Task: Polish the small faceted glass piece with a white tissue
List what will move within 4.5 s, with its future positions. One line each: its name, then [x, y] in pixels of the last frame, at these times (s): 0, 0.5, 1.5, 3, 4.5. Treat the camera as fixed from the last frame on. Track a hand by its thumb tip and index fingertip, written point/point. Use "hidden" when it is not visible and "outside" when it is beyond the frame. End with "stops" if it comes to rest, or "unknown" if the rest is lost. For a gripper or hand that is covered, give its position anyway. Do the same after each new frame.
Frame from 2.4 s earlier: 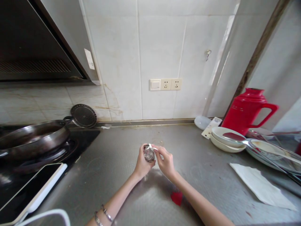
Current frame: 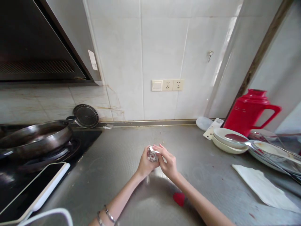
small folded white tissue: [154, 151] [152, 153] [154, 150] [157, 142] [153, 154]
right hand: [159, 153]/[153, 149] [157, 156]/[150, 151] [160, 154]/[153, 150] [154, 157]/[154, 142] [155, 158]/[149, 153]

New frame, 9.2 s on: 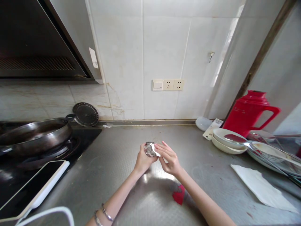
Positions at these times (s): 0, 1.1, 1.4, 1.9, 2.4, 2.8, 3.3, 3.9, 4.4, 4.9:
small faceted glass piece: [150, 149] [153, 149] [156, 150] [152, 152] [152, 152] [152, 152] [153, 154] [156, 156] [154, 153] [152, 152]
small folded white tissue: [155, 149] [158, 142] [159, 141] [159, 143] [155, 145] [155, 148] stops
left hand: [159, 157]/[150, 145] [161, 158]/[150, 141] [161, 167]/[150, 139] [159, 163]/[152, 145] [157, 161]/[151, 144] [156, 161]/[152, 144] [156, 162]/[155, 147] [159, 165]/[157, 149] [160, 162]/[156, 149] [158, 159]/[154, 148]
right hand: [160, 157]/[153, 151] [154, 151]/[153, 142] [159, 145]/[155, 145] [158, 144]/[156, 147] [159, 150]/[154, 145] [159, 153]/[153, 148] [158, 155]/[151, 150] [161, 151]/[155, 146] [161, 154]/[154, 148] [160, 156]/[153, 150]

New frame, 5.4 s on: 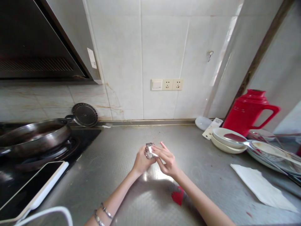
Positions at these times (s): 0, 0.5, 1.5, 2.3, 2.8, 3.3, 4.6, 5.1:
small folded white tissue: [152, 151] [148, 156] [152, 141] [155, 143] [153, 145] [155, 146] [152, 153] [152, 153]
left hand: [156, 157]/[153, 149] [155, 156]/[152, 150] [155, 151]/[154, 150] [158, 161]/[151, 143] [156, 162]/[151, 145] [154, 163]/[151, 144] [157, 165]/[153, 146] [158, 163]/[154, 147]
right hand: [157, 158]/[150, 152] [155, 161]/[147, 157] [154, 160]/[151, 141] [152, 152]/[150, 146] [157, 149]/[152, 145] [158, 151]/[153, 146] [156, 156]/[150, 150] [156, 157]/[149, 152]

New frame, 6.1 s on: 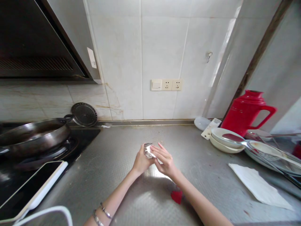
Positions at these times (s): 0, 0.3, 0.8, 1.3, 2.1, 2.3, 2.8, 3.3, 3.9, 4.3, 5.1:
small folded white tissue: [150, 152] [154, 146] [152, 149] [152, 149] [153, 148] [148, 153] [149, 152] [153, 147] [152, 142] [156, 141] [155, 142]
left hand: [157, 158]/[151, 146] [157, 159]/[152, 148] [156, 157]/[150, 146] [156, 159]/[152, 149] [156, 159]/[152, 149] [156, 158]/[154, 152] [156, 157]/[153, 151] [156, 155]/[151, 147] [154, 156]/[150, 148] [159, 165]/[147, 140] [157, 162]/[151, 145]
right hand: [155, 158]/[149, 153] [158, 152]/[152, 148] [156, 154]/[151, 147] [155, 153]/[150, 148] [157, 155]/[151, 150] [154, 158]/[147, 153] [154, 158]/[147, 153] [157, 153]/[151, 148] [153, 150]/[150, 142] [156, 145]/[152, 143] [157, 146]/[153, 143]

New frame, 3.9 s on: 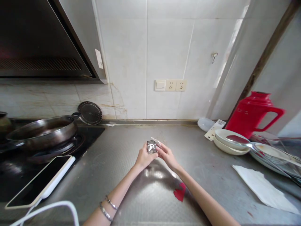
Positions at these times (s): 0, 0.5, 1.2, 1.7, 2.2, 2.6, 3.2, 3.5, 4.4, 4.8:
small folded white tissue: [156, 141] [159, 139] [159, 140] [159, 142] [160, 142] [161, 143] [156, 146] [156, 145] [160, 147] [152, 138]
left hand: [157, 154]/[154, 146] [162, 163]/[151, 138] [161, 160]/[154, 143] [161, 159]/[155, 144] [160, 157]/[153, 142] [162, 161]/[156, 144] [159, 158]/[154, 142] [159, 160]/[155, 144] [161, 159]/[157, 148] [148, 138]/[155, 141]
right hand: [157, 148]/[153, 140] [160, 144]/[156, 142] [161, 144]/[156, 141] [162, 147]/[157, 142] [162, 147]/[157, 142] [163, 146]/[158, 141] [159, 152]/[154, 146] [159, 150]/[154, 145] [160, 144]/[158, 152] [154, 145]/[149, 139]

